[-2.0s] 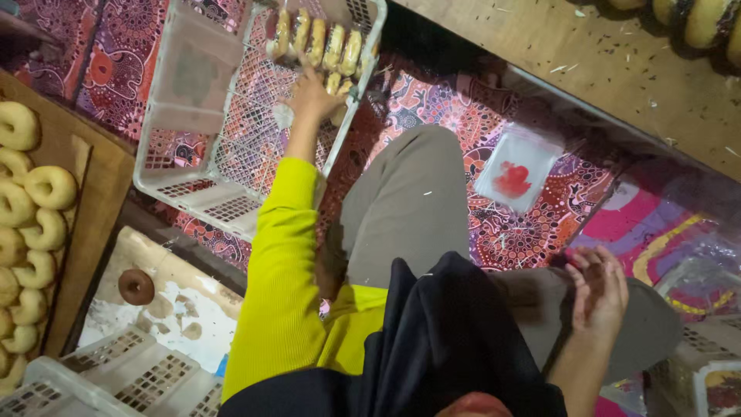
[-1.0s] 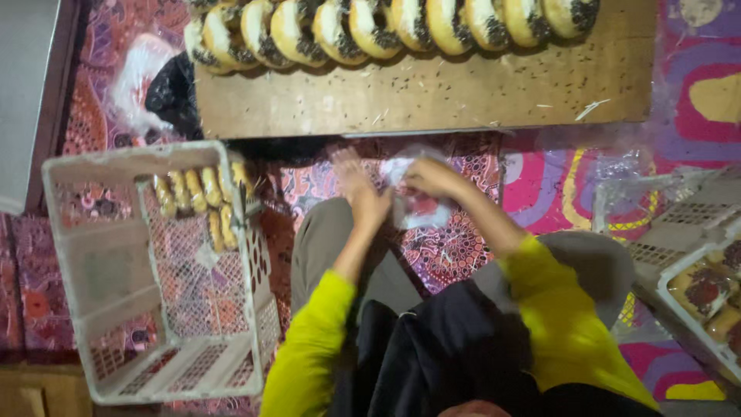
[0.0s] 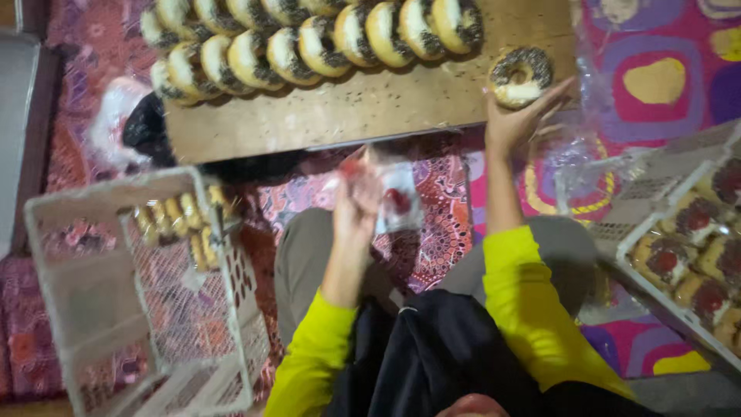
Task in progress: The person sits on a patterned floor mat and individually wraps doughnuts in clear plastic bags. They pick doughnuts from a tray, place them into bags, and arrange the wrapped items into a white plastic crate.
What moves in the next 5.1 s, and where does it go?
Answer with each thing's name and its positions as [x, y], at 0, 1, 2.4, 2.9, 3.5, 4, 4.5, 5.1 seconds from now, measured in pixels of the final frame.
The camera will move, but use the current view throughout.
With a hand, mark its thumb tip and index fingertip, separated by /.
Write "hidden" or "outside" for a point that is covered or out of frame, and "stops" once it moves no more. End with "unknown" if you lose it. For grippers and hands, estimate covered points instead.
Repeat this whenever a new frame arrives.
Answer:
doughnut with cream and chocolate sprinkles: [520, 76] [397, 237] [385, 348] [316, 282] [463, 193] [468, 189] stops
doughnut with cream and chocolate sprinkles: [457, 23] [457, 23] [457, 23] [457, 23] [457, 23] [457, 23] [457, 23] [478, 102]
clear plastic bag with red logo: [361, 176] [389, 245] [380, 366] [313, 287] [462, 194] [468, 189] stops
clear plastic bag with red logo: hidden hidden hidden hidden hidden [392, 210] [380, 209] [327, 212]
left hand: [335, 175]/[353, 167] [384, 218]/[390, 210] [336, 347]/[379, 322] [301, 309]/[300, 308] [382, 227]/[343, 200] [381, 220]/[366, 185] [362, 203]/[328, 191] [294, 201]/[320, 190]
right hand: [483, 99]/[574, 80] [421, 265]/[431, 243] [387, 353]/[379, 327] [347, 279]/[350, 276] [460, 187]/[482, 179] [390, 192]/[385, 179] [388, 226]/[376, 207] [480, 126]/[529, 62]

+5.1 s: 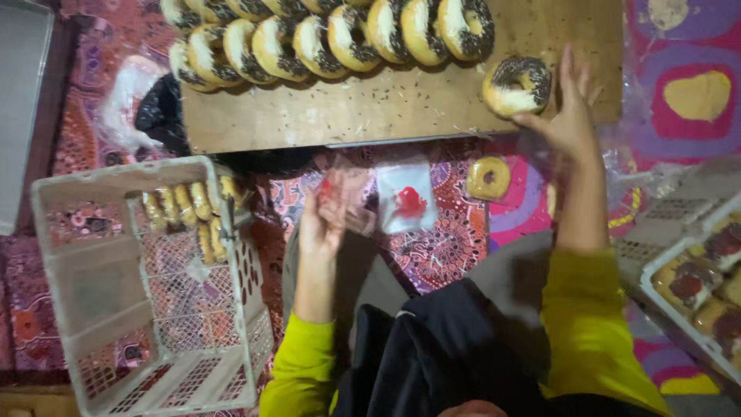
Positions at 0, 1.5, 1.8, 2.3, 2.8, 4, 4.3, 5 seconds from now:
doughnut with cream and chocolate sprinkles: [516, 87] [444, 279] [461, 349] [452, 370] [403, 331] [503, 171] stops
clear plastic bag with red logo: [342, 197] [445, 260] [460, 329] [453, 356] [406, 330] [502, 172] stops
clear plastic bag with red logo: hidden hidden hidden hidden hidden [415, 199] [408, 196] [382, 195]
left hand: [308, 184]/[335, 173] [425, 268]/[422, 239] [438, 325]/[444, 304] [428, 364]/[439, 347] [365, 304]/[381, 296] [394, 209]/[382, 169] [380, 200]/[377, 167] [351, 181]/[359, 173]
right hand: [513, 113]/[575, 43] [461, 258]/[461, 247] [478, 311]/[484, 303] [474, 313]/[466, 300] [408, 297]/[396, 289] [396, 187]/[395, 177] [385, 179]/[385, 170] [396, 237]/[388, 195]

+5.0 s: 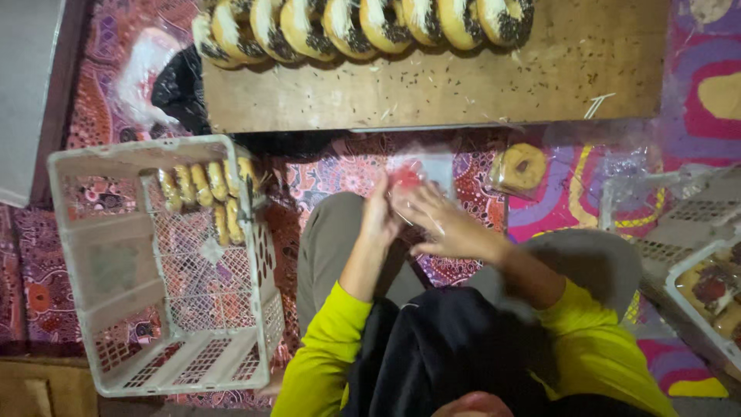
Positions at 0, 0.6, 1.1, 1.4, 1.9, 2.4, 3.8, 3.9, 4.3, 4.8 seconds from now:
doughnut with cream and chocolate sprinkles: hidden hidden hidden hidden hidden hidden [515, 203] [522, 205] [253, 257] [227, 233]
doughnut with cream and chocolate sprinkles: [521, 167] [521, 167] [521, 167] [521, 167] [521, 167] [521, 167] [518, 195] [524, 198] [264, 259] [211, 230]
doughnut with cream and chocolate sprinkles: [505, 16] [505, 16] [488, 184] [451, 212] [460, 257] [465, 338] [520, 183] [526, 187] [279, 268] [193, 231]
clear plastic bag with red logo: [408, 189] [360, 209] [400, 175] [435, 207] [460, 267] [468, 335] [519, 184] [524, 188] [279, 268] hidden
left hand: [377, 173]/[384, 167] [338, 190]/[359, 181] [369, 167]/[390, 152] [423, 196]/[422, 182] [446, 257]/[421, 214] [456, 349]/[467, 337] [513, 185]/[513, 186] [517, 200]/[515, 190] [287, 285]/[243, 252] [228, 212]/[181, 220]
right hand: [421, 231]/[415, 188] [533, 126]/[603, 65] [475, 207]/[583, 151] [441, 252]/[530, 184] [482, 256]/[476, 243] [521, 301]/[518, 276] [537, 192]/[542, 186] [535, 199]/[542, 184] [464, 268]/[460, 231] [498, 266]/[494, 246]

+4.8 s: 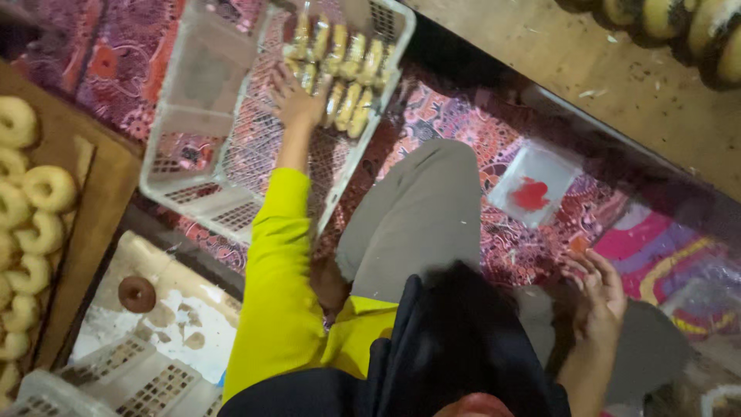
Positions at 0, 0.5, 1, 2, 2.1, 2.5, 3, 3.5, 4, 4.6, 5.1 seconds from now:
doughnut with cream and chocolate sprinkles: [292, 74] [287, 90] stops
doughnut with cream and chocolate sprinkles: hidden hidden hidden [734, 35] outside [713, 105] [634, 214] [585, 189] [586, 291] [530, 326] [450, 207]
clear plastic bag with red logo: hidden [533, 184] [533, 184] [508, 132] [512, 132] [526, 124] [574, 165] [596, 190] [593, 295] [527, 332] [450, 210]
left hand: [332, 75]/[279, 56] [518, 182]/[504, 142] [513, 178]/[515, 131] [480, 102]/[497, 109] [481, 107]/[498, 114] [489, 101]/[511, 109] [550, 133]/[573, 135] [600, 190]/[612, 190] [597, 269]/[606, 273] [541, 291]/[576, 290] [423, 222]/[419, 219]
right hand: [592, 268]/[591, 248] [539, 206]/[570, 190] [523, 209]/[558, 182] [697, 45]/outside [698, 59]/outside [645, 122]/outside [601, 236]/outside [609, 260]/outside [642, 308]/[650, 284] [547, 325]/[547, 295] [475, 228]/[477, 226]

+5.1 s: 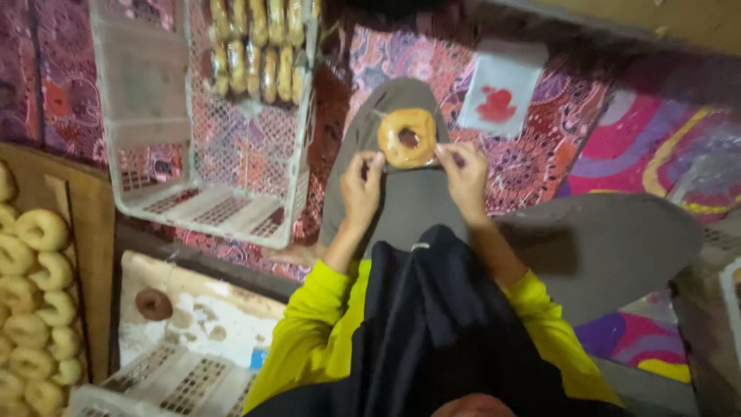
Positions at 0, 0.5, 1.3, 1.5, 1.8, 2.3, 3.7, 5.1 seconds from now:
doughnut with cream and chocolate sprinkles: [408, 138] [557, 108] [565, 103] stops
doughnut with cream and chocolate sprinkles: outside outside outside outside outside [563, 55] [553, 163] [417, 152]
clear plastic bag with red logo: [408, 140] [557, 108] [565, 103] stops
clear plastic bag with red logo: hidden [483, 97] [442, 67] [415, 52] [386, 76] [451, 55] [547, 147] [415, 154]
left hand: [381, 159]/[378, 157] [466, 115]/[451, 68] [415, 52]/[437, 60] [379, 36]/[404, 34] [360, 55]/[382, 52] [413, 44]/[445, 35] [527, 127]/[538, 95] [400, 167]/[396, 158]
right hand: [436, 151]/[439, 150] [545, 94]/[572, 84] [483, 89]/[484, 47] outside outside [537, 80]/[697, 11] [594, 116]/[589, 100] [444, 158]/[449, 153]

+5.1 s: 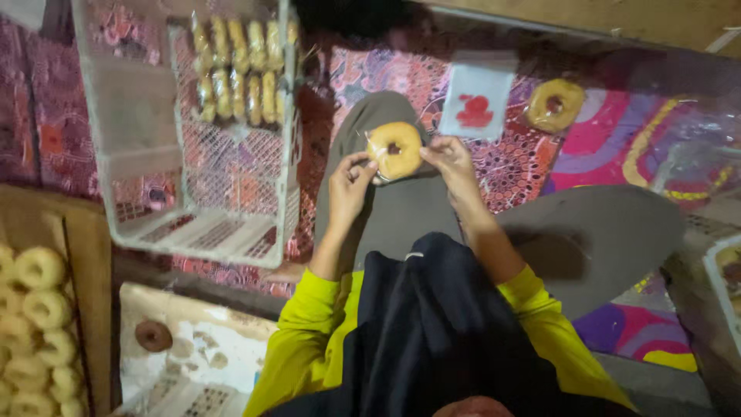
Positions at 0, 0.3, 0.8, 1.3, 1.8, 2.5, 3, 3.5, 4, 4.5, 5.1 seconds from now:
doughnut with cream and chocolate sprinkles: [555, 105] hidden hidden hidden hidden hidden hidden hidden hidden hidden [518, 108]
doughnut with cream and chocolate sprinkles: [394, 151] [535, 85] [554, 89] [554, 89] [554, 89] [554, 89] [554, 89] [554, 89] [554, 89] [554, 89] [534, 100]
doughnut with cream and chocolate sprinkles: outside outside outside outside outside [491, 91] [492, 97] [528, 232] [477, 241] [396, 163] [543, 92]
clear plastic bag with red logo: [394, 153] [531, 86] [548, 89] [548, 89] [548, 89] [548, 89] [548, 89] [548, 89] [548, 89] [548, 89] hidden
clear plastic bag with red logo: hidden [450, 88] [459, 87] [341, 50] [357, 62] [475, 57] [508, 103] [550, 257] [487, 259] [397, 169] [554, 92]
left hand: [379, 167]/[375, 159] [434, 124]/[422, 89] [435, 107]/[431, 51] [334, 65]/[353, 68] [329, 62]/[358, 52] [446, 55]/[449, 41] [488, 86]/[492, 82] [522, 193]/[530, 177] [457, 179]/[495, 179] [375, 177]/[375, 175] [524, 105]/[514, 80]
right hand: [423, 154]/[428, 149] [533, 90]/[562, 83] [442, 85]/[446, 75] outside outside [477, 118]/[610, 36] [527, 140]/[572, 105] [566, 191]/[576, 173] [488, 230]/[487, 214] [428, 165]/[429, 163] [554, 98]/[568, 88]

